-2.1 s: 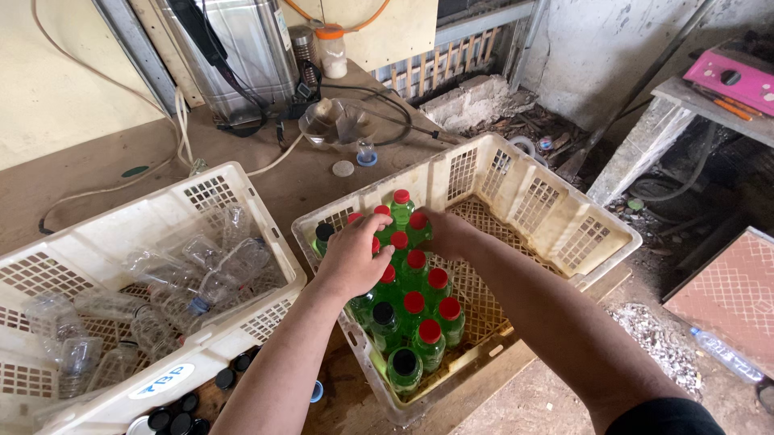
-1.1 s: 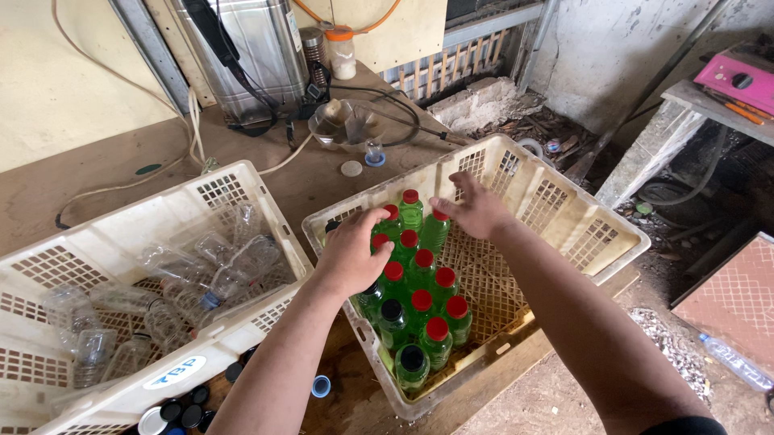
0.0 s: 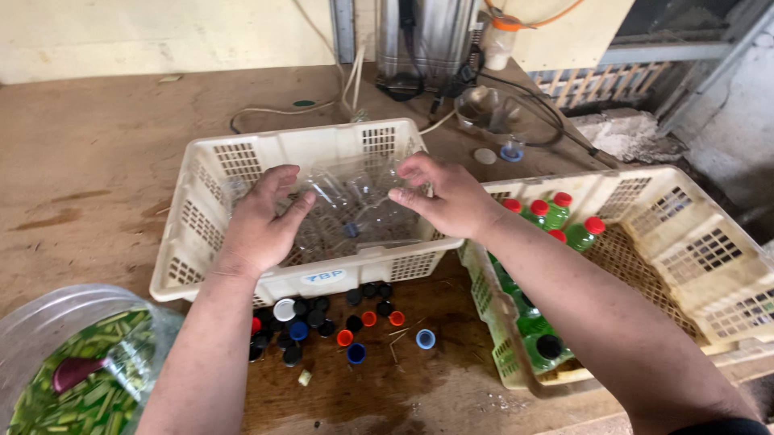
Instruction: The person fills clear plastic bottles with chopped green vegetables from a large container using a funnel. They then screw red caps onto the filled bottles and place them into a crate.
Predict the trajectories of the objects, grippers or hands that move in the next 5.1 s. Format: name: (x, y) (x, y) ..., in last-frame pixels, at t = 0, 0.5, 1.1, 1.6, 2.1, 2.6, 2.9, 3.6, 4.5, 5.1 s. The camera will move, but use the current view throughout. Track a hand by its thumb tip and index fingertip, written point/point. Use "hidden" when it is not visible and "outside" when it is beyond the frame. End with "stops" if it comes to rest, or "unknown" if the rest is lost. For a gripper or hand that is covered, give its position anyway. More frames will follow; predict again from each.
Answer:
clear plastic bottle with blue neck: (365, 226) (365, 226) (351, 181) (278, 217) (271, 220) (267, 221) (265, 222) (259, 225) stops
clear plastic bottle with red neck ring: hidden hidden hidden (361, 203) (358, 171) (242, 217) (106, 248) outside outside outside
left hand: (311, 195)/(294, 170) (254, 216)/(247, 202) (293, 247)/(272, 217) (294, 244)/(276, 219) (296, 239)/(276, 213) (255, 223)/(228, 186) (150, 271)/(72, 208) (8, 363)/outside (18, 368)/outside (3, 363)/outside
right hand: (392, 195)/(402, 174) (349, 208)/(355, 194) (367, 197)/(362, 171) (367, 214)/(357, 170) (359, 154)/(369, 137) (281, 243)/(283, 221) (227, 254)/(222, 243) (114, 333)/(84, 335) (167, 354)/(176, 342) (92, 370)/(79, 361)

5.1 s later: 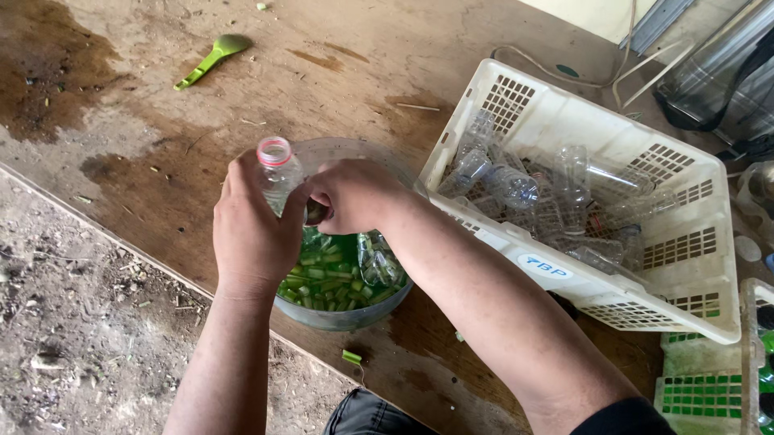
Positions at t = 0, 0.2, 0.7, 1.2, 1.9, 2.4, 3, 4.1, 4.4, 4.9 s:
clear plastic bottle with red neck ring: (278, 182) (270, 182) (293, 194) (295, 195) (290, 197) (289, 195) (280, 189) (327, 210) (334, 215) (336, 220)
maroon plastic funnel: (314, 211) (318, 188) (329, 105) (270, 134) (278, 138) (283, 138) (250, 126) (330, 162) (344, 170) (346, 173)
clear plastic scoop cup: (380, 259) (380, 259) (380, 259) (380, 259) (348, 243) (340, 248) (330, 254) (396, 143) (401, 142) (388, 140)
left hand: (306, 185)/(258, 149) (291, 179)/(242, 154) (314, 196)/(280, 149) (312, 192)/(276, 143) (312, 196)/(276, 153) (313, 197)/(277, 156) (305, 185)/(260, 145) (343, 218)/(320, 161) (348, 223)/(332, 170) (348, 228)/(337, 180)
right hand: (323, 222)/(318, 208) (326, 212)/(321, 189) (345, 139)/(356, 133) (348, 138)/(359, 110) (336, 278)/(355, 194) (367, 269)/(351, 201) (352, 282)/(313, 226) (420, 185)/(395, 112) (432, 180)/(411, 114) (425, 176)/(402, 86)

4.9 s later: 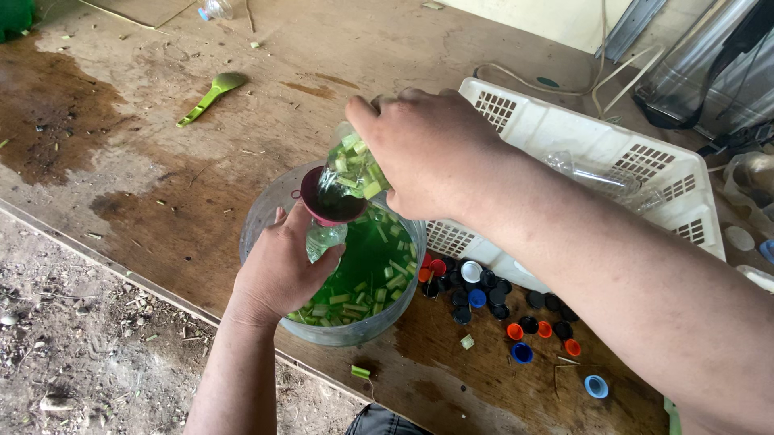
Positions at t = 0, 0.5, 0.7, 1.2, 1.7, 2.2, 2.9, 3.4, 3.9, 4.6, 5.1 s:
clear plastic bottle with red neck ring: (325, 240) (321, 240) (321, 239) (322, 240) (323, 241) (322, 239) (308, 234) stops
maroon plastic funnel: (333, 196) (322, 188) (316, 186) (322, 192) (324, 192) (320, 192) (292, 183) stops
clear plastic scoop cup: (360, 164) (360, 163) (371, 165) (359, 158) (346, 164) (338, 165) (363, 206) (365, 215) (367, 220) stops
left hand: (337, 248)/(324, 203) (336, 248)/(316, 188) (333, 247)/(313, 186) (332, 248)/(314, 181) (335, 247)/(314, 186) (334, 247)/(313, 194) (318, 239)/(291, 176) stops
right hand: (404, 193)/(375, 113) (389, 205)/(375, 133) (393, 203)/(384, 129) (390, 191)/(366, 111) (385, 194)/(345, 110) (377, 168)/(329, 107) (356, 238)/(371, 178) (353, 241)/(371, 180) (358, 242)/(376, 183) stops

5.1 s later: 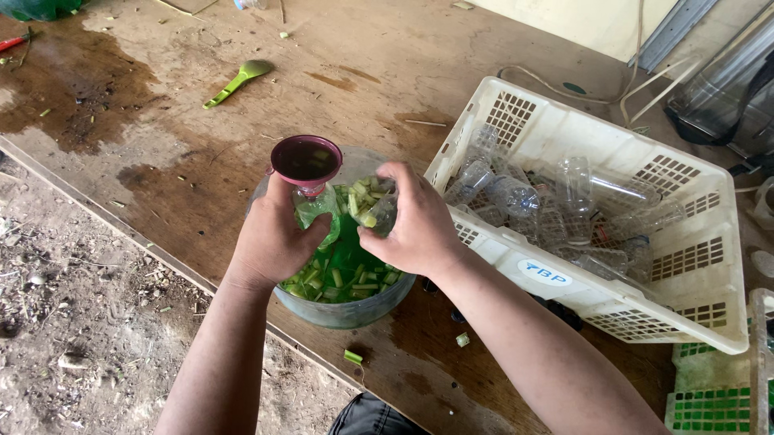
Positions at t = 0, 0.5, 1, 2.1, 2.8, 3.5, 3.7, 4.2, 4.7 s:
maroon plastic funnel: (306, 161) (319, 168) (323, 173) (327, 174) (324, 172) (311, 166) (301, 166) (305, 165) (308, 168)
clear plastic scoop cup: (370, 203) (375, 136) (357, 132) (350, 127) (358, 124) (366, 187) (353, 204) (357, 238) (360, 240)
left hand: (327, 217)/(303, 160) (330, 224)/(311, 166) (331, 230)/(318, 171) (334, 230)/(321, 170) (334, 228)/(320, 169) (327, 222)/(307, 162) (323, 220)/(302, 165) stops
right hand: (361, 228)/(383, 173) (378, 169)/(388, 99) (382, 153)/(360, 85) (364, 107)/(343, 88) (378, 156)/(357, 83) (357, 216)/(379, 159) (361, 236)/(367, 174) (379, 236)/(347, 217) (366, 238)/(368, 241)

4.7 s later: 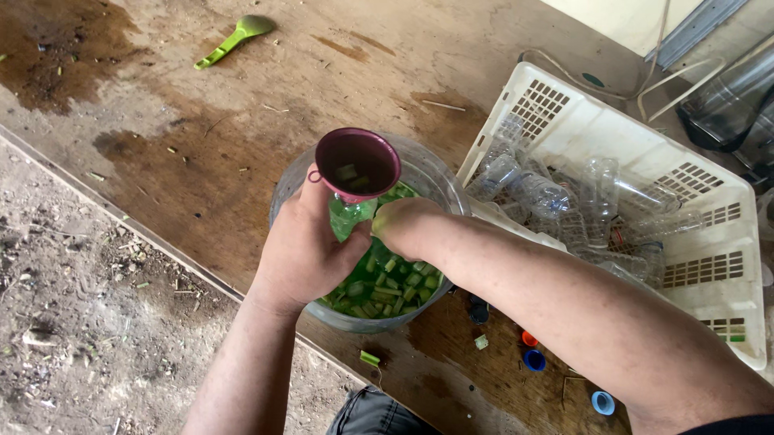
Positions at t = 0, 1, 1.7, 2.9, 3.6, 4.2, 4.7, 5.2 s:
clear plastic bottle with red neck ring: (351, 215) (352, 209) (363, 216) (365, 221) (361, 223) (364, 228) (360, 225) (372, 232)
maroon plastic funnel: (357, 164) (344, 150) (368, 163) (374, 168) (356, 162) (360, 164) (360, 163) (376, 169)
clear plastic scoop cup: (399, 245) (423, 257) (463, 158) (446, 140) (412, 223) (416, 259) (418, 282) (418, 282)
left hand: (364, 223)/(351, 156) (368, 214)/(345, 154) (376, 224)/(366, 159) (377, 230)/(370, 161) (372, 226)/(357, 157) (376, 227)/(363, 156) (371, 228)/(358, 161) (383, 234)/(385, 158)
right hand: (391, 235)/(391, 237) (432, 285)/(390, 237) (456, 191)/(452, 111) (436, 172)/(453, 93) (413, 256)/(417, 194) (413, 292)/(416, 223) (390, 264)/(395, 211) (364, 212)/(384, 120)

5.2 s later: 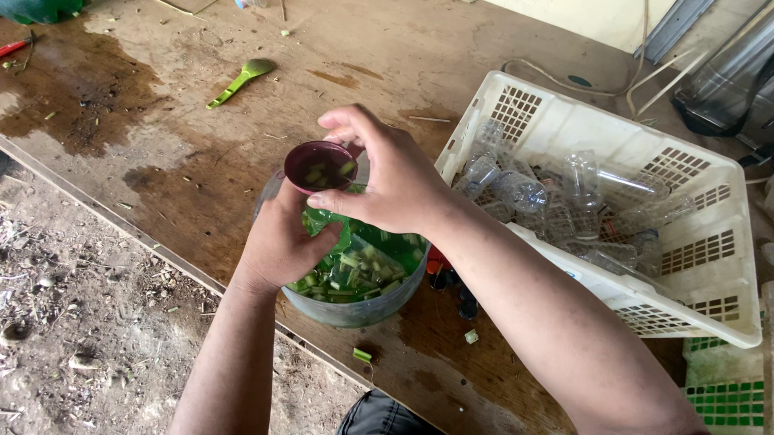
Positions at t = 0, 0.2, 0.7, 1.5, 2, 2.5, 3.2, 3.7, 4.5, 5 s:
clear plastic bottle with red neck ring: (324, 222) (325, 222) (324, 223) (324, 221) (323, 222) (315, 219) (306, 211) (304, 209) (311, 208) (317, 213)
maroon plastic funnel: (321, 167) (319, 158) (314, 147) (310, 141) (311, 147) (310, 166) (306, 163) (305, 163) (305, 160) (313, 166)
clear plastic scoop cup: (369, 265) (369, 265) (369, 265) (369, 265) (369, 265) (369, 265) hidden hidden (362, 245) (377, 164)
left hand: (337, 225)/(327, 157) (335, 226)/(320, 155) (335, 225)/(316, 151) (334, 227)/(314, 151) (333, 228)/(314, 153) (326, 221)/(309, 160) (322, 216)/(295, 156) (319, 215)/(295, 152) (325, 213)/(301, 153) (330, 217)/(304, 157)
right hand: (313, 204)/(324, 125) (309, 195)/(322, 116) (306, 186)/(318, 102) (303, 180)/(314, 92) (305, 187)/(314, 105) (346, 169)/(360, 98) (365, 289)/(365, 249) (385, 299)/(345, 254) (387, 274)/(361, 238) (391, 204)/(378, 144)

